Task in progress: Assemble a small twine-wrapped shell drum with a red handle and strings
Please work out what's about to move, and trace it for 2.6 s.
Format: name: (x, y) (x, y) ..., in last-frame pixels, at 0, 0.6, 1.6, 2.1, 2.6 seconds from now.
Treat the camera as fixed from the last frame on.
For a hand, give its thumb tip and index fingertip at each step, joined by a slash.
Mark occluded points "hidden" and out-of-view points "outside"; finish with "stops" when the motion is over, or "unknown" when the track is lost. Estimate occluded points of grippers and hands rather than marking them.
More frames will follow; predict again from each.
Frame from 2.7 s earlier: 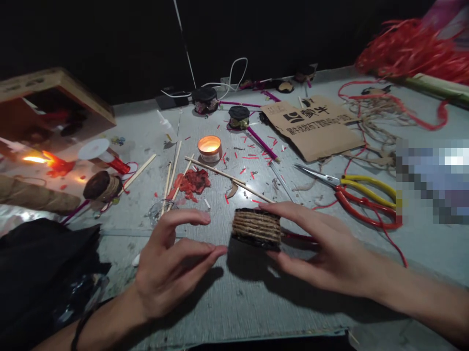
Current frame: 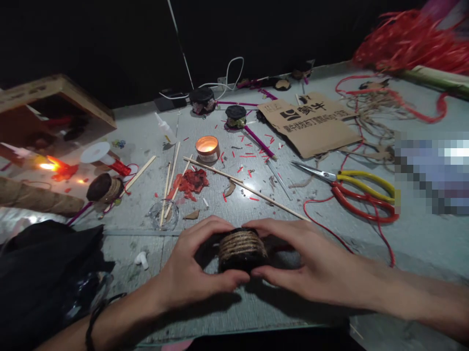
twine-wrapped drum with red handle: (241, 248) (241, 245) (234, 234) (230, 234) (231, 227)
black-covered cardboard drumhead disc: (243, 261) (242, 250) (234, 236) (229, 236) (230, 231)
left hand: (249, 276)/(240, 237) (246, 256)/(236, 241) (231, 232)/(227, 224) (230, 230)/(222, 225) (231, 216)/(225, 212)
right hand: (257, 270)/(240, 237) (252, 279)/(245, 249) (262, 251)/(259, 250) (299, 222)/(287, 224) (445, 145)/(433, 143)

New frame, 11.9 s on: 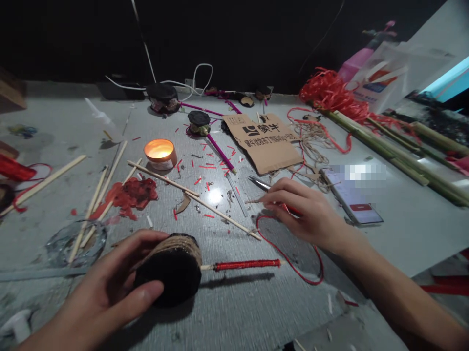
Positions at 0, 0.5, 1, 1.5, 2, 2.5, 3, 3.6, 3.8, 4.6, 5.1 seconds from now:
twine-wrapped drum with red handle: (171, 266) (162, 264) (179, 294) (184, 292) (185, 292) (186, 290) (198, 282) (195, 286) (199, 280) (202, 253) (201, 267)
black-covered cardboard drumhead disc: (168, 276) (160, 286) (175, 320) (181, 317) (183, 315) (185, 311) (205, 291) (200, 295) (205, 286) (209, 241) (205, 256)
left hand: (160, 278)/(161, 241) (159, 286)/(157, 251) (160, 299)/(172, 269) (172, 303)/(179, 267) (174, 311)/(182, 275) (178, 314)/(178, 270) (148, 284)/(151, 296) (148, 300)/(160, 307) (150, 297)/(157, 308) (151, 294)/(150, 313) (164, 297)/(159, 288)
right hand: (269, 204)/(261, 205) (276, 221)/(254, 208) (193, 339)/(166, 265) (204, 305)/(173, 263) (211, 301)/(178, 264) (211, 300)/(183, 266) (205, 307)/(188, 245) (202, 316)/(186, 257) (204, 308)/(189, 248) (205, 250)/(199, 265) (196, 266)/(188, 266)

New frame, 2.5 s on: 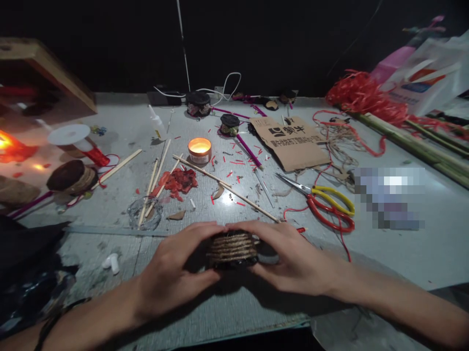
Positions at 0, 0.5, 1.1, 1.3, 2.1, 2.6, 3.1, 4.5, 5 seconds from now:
twine-wrapped drum with red handle: (232, 249) (245, 241) (241, 245) (245, 241) (247, 221) (244, 233) (236, 255) (230, 243) (226, 246)
black-covered cardboard drumhead disc: (233, 263) (251, 247) (246, 251) (251, 245) (252, 213) (247, 225) (237, 254) (233, 254) (227, 263)
left hand: (225, 267)/(231, 229) (205, 239)/(211, 245) (207, 249)/(219, 252) (208, 248)/(217, 253) (207, 247)/(209, 259) (216, 252)/(216, 240) (230, 281)/(235, 225) (232, 285)/(228, 217) (212, 263)/(234, 232)
right hand: (249, 262)/(230, 231) (251, 259)/(235, 214) (248, 266)/(232, 224) (250, 260)/(235, 218) (251, 217)/(242, 232) (244, 228)/(229, 235) (238, 259)/(232, 248) (249, 261)/(237, 241) (239, 270)/(231, 227)

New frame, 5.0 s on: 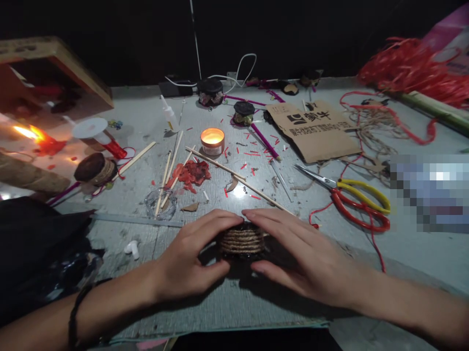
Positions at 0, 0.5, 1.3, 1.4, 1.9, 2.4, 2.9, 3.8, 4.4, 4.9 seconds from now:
twine-wrapped drum with red handle: (241, 240) (242, 243) (241, 238) (241, 238) (237, 234) (242, 230) (239, 223) (239, 231) (240, 236) (240, 235)
black-covered cardboard drumhead disc: (242, 256) (243, 259) (242, 255) (242, 256) (245, 258) (243, 262) (243, 262) (257, 278) stops
translucent glue stick: (281, 181) (281, 181) (281, 181) (281, 181) (281, 181) (281, 181) (281, 181) (281, 181) (293, 150) (249, 113)
left hand: (226, 255)/(250, 226) (237, 260)/(249, 225) (229, 242)/(253, 217) (230, 241)/(252, 218) (232, 240)/(249, 218) (231, 236)/(244, 216) (223, 226)/(243, 209) (234, 255)/(239, 210) (224, 253)/(241, 216) (225, 254)/(241, 215)
right hand: (255, 265)/(246, 220) (255, 263)/(246, 226) (264, 256)/(249, 254) (264, 257)/(250, 257) (269, 268)/(249, 265) (271, 280)/(252, 282) (258, 286)/(257, 291) (282, 177)/(289, 182) (301, 149)/(301, 154) (254, 128)/(243, 131)

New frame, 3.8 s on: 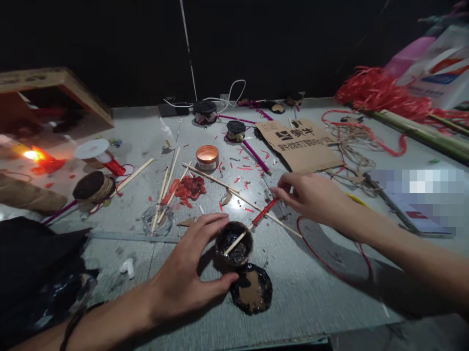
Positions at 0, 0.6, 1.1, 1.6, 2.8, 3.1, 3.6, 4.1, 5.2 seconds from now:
translucent glue stick: (270, 188) (278, 168) (236, 139) (230, 181) (227, 153) (221, 147) (217, 136) (220, 135) (219, 143)
left hand: (230, 269)/(233, 224) (220, 268)/(235, 230) (221, 270)/(235, 229) (206, 226)/(203, 213) (207, 232)/(208, 226) (208, 231)/(213, 234) (207, 227)/(204, 235) (207, 230)/(204, 241) (223, 279)/(232, 269)
right hand: (273, 190)/(281, 194) (288, 164)/(290, 169) (245, 148)/(235, 150) (243, 189)/(235, 201) (236, 153)/(233, 158) (229, 146)/(222, 148) (227, 151)/(218, 152) (231, 151)/(221, 151) (234, 155)/(220, 152)

